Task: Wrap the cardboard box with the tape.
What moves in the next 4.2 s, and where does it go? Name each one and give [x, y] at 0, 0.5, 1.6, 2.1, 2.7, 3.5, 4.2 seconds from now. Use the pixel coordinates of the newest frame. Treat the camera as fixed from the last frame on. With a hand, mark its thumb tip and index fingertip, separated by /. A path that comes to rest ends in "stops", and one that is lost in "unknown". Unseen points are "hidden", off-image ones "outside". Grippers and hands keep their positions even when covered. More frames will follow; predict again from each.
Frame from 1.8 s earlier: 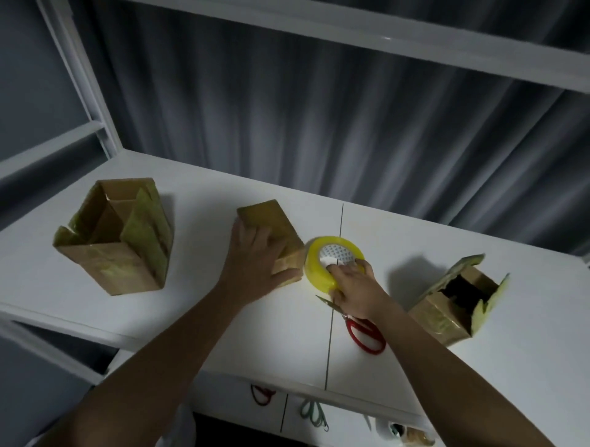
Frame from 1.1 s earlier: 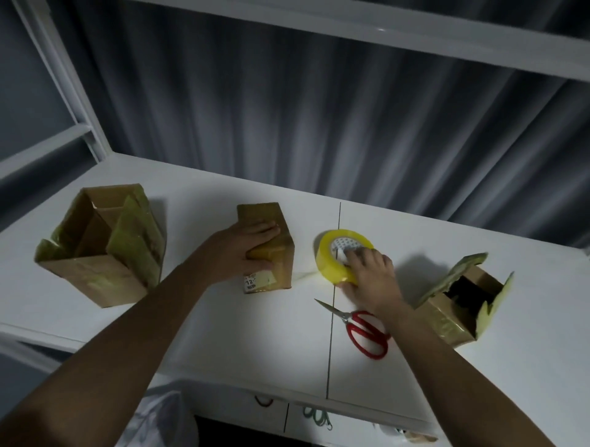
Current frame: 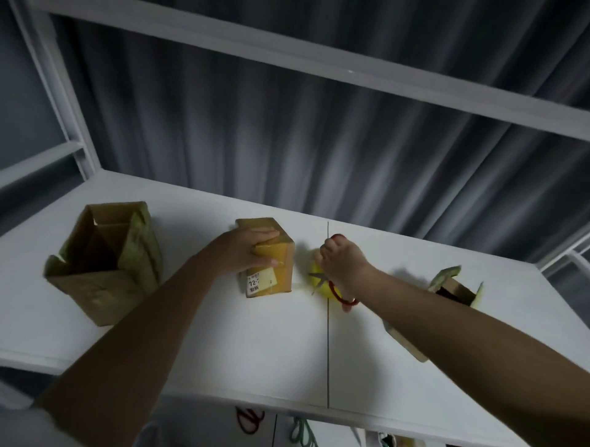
small closed cardboard box with label: [267, 257] [258, 248] [258, 262] [269, 304] [272, 310] [262, 297] [246, 277]
red-handled scissors: [333, 285] [334, 295] hidden [349, 312] stops
left hand: [281, 262]/[278, 228] [268, 238]/[261, 217] [204, 205]/[225, 214] [255, 279]/[247, 248] [267, 263]/[259, 271] [258, 266]/[249, 256] [213, 247]/[221, 241]
right hand: [338, 297]/[315, 247] [354, 341]/[352, 326] [236, 283]/[264, 213] [258, 296]/[275, 250] [284, 278]/[283, 266] [267, 270]/[267, 249] [252, 296]/[272, 229]

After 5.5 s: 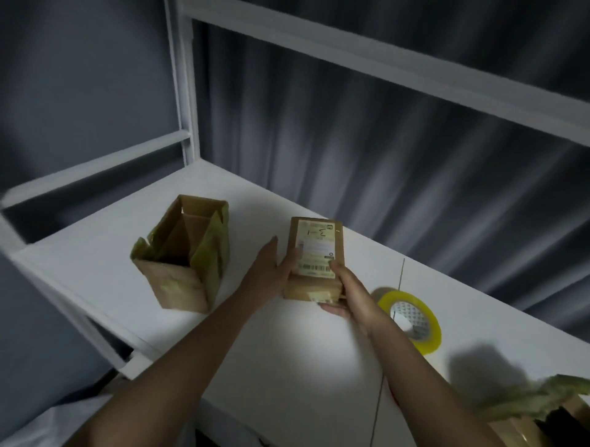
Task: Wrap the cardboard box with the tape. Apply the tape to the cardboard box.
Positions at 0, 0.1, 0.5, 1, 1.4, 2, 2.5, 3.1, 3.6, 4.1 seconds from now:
small closed cardboard box with label: [314, 259] [309, 252] [284, 221] stops
larger open cardboard box: [183, 253] [183, 253] [187, 248] [206, 258] [300, 298] [307, 304] [307, 301] [305, 303] [314, 308] [275, 296]
left hand: [299, 245]/[286, 233] [292, 254]/[293, 242] [216, 245]/[222, 234] [155, 253]/[169, 270] [272, 258]/[279, 267] [329, 313]/[334, 307] [326, 326]/[321, 325] [341, 314]/[340, 311] [315, 320]/[318, 322] [299, 296]/[309, 280]
right hand: [328, 263]/[320, 268] [322, 244]/[312, 262] [279, 224]/[297, 216] [216, 253]/[228, 230] [340, 317]/[338, 276] [342, 336]/[342, 327] [346, 324]/[346, 323] [346, 331]/[343, 332] [383, 298]/[365, 262] [307, 297]/[301, 282]

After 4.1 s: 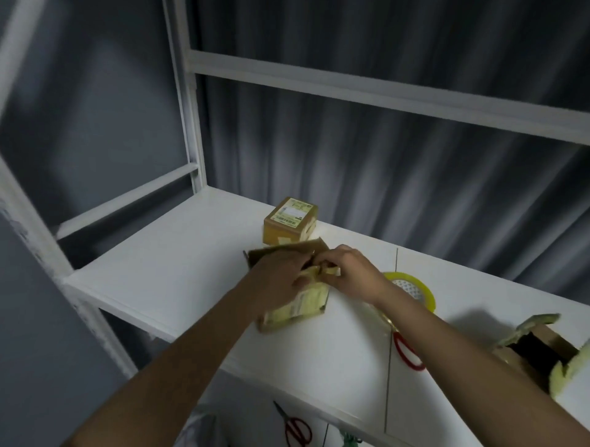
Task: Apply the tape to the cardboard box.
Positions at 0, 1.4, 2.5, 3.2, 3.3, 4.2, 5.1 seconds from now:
larger open cardboard box: [290, 284] [302, 279] [315, 294] [314, 292] [313, 291] [314, 293] [300, 254]
left hand: [311, 270]/[317, 259] [312, 258]/[315, 238] [301, 306]/[312, 291] [305, 309]/[308, 294] [310, 312]/[309, 294] [304, 302]/[311, 286] [263, 263]/[274, 260]
right hand: [317, 274]/[312, 264] [321, 274]/[329, 280] [331, 335]/[316, 316] [341, 326]/[320, 310] [338, 330]/[318, 314] [337, 335]/[316, 317] [333, 282]/[360, 241]

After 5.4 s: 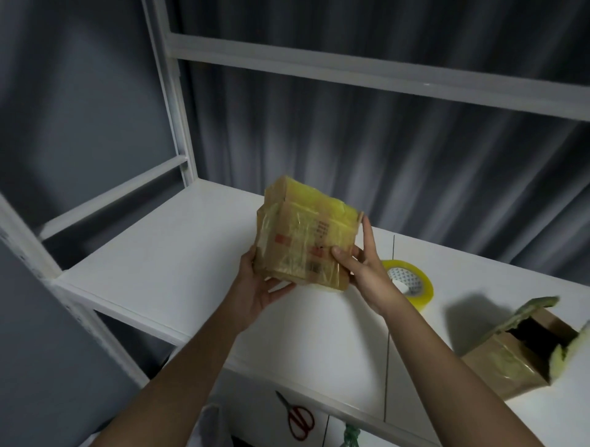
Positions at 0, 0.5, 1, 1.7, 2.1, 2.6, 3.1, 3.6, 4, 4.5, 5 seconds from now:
larger open cardboard box: [307, 235] [304, 256] [306, 249] [309, 244] [310, 242] [311, 244] [306, 251] [291, 256] [294, 263] stops
red-handled scissors: [408, 328] [408, 328] [408, 328] [408, 328] [408, 328] [408, 328] [408, 328] [397, 318] [398, 322] [419, 336] [417, 344]
left hand: [257, 247]/[280, 245] [291, 258]/[281, 250] [282, 250]/[270, 239] [288, 248]/[265, 229] [292, 246]/[266, 228] [293, 252]/[263, 228] [292, 257]/[261, 235] [314, 285]/[263, 278] [362, 341]/[349, 323] [400, 307]/[385, 274] [387, 292]/[380, 267]
right hand: [330, 252]/[361, 213] [307, 266]/[342, 221] [318, 262]/[347, 214] [320, 252]/[350, 212] [313, 260]/[358, 209] [321, 258]/[364, 212] [317, 262]/[359, 216] [399, 344]/[410, 332] [395, 339]/[407, 330] [413, 355]/[421, 336] [421, 372]/[420, 342]

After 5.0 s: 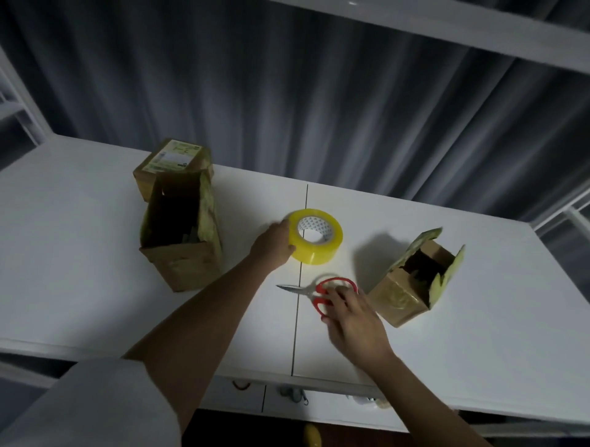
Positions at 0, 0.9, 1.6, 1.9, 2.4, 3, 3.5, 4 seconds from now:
larger open cardboard box: [183, 231] [183, 231] [183, 231] [183, 231] [183, 231] [183, 231] [184, 231] [206, 262]
yellow tape roll: [313, 235] [310, 222] [306, 231] stops
red-handled scissors: [323, 294] [307, 289] [304, 234] [305, 228] [292, 241] [273, 288] stops
left hand: [294, 247]/[287, 222] [256, 249]/[254, 253] [249, 256]/[249, 259] [249, 258]/[249, 255] [250, 245]/[244, 252] [251, 250]/[255, 249] [208, 214]/[190, 214] [163, 254]/[160, 239]
right hand: [327, 321]/[326, 292] [287, 238]/[301, 217] [303, 255]/[315, 242] [305, 221]/[294, 199] [297, 230]/[295, 226] [285, 239]/[287, 237] [266, 215]/[268, 215] [250, 229]/[254, 231]

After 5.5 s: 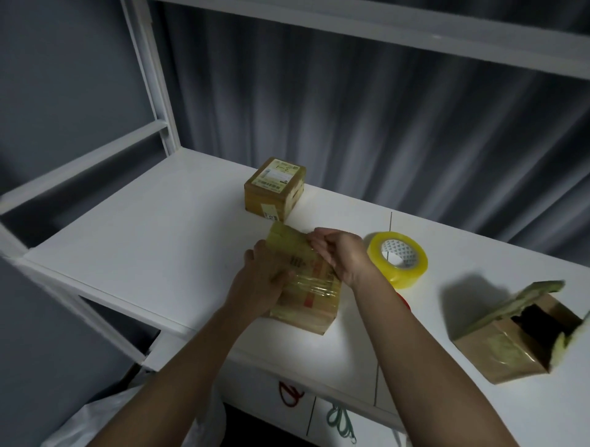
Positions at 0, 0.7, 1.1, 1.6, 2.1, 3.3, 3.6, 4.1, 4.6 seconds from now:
larger open cardboard box: [302, 278] [304, 274] [307, 239] [293, 251] [284, 250] [277, 255] stops
yellow tape roll: [397, 259] [397, 259] [397, 259] [397, 259] [397, 259] [401, 266] [411, 278] [408, 274] [405, 276]
red-handled scissors: [405, 303] [405, 303] [405, 303] [405, 303] [380, 295] [393, 325] stops
left hand: [292, 267]/[267, 240] [292, 257]/[279, 230] [288, 241]/[291, 241] [300, 249]/[281, 249] [313, 269]/[319, 240] [368, 269]/[368, 268] [376, 267]/[374, 264] [367, 279]/[357, 279] [347, 283]/[344, 284]
right hand: [322, 239]/[312, 232] [355, 279]/[333, 271] [358, 262]/[355, 223] [339, 281]/[334, 261] [373, 306]/[386, 301] [395, 284]/[393, 263] [400, 294]/[401, 271] [393, 291]/[398, 271] [395, 329]/[404, 321]

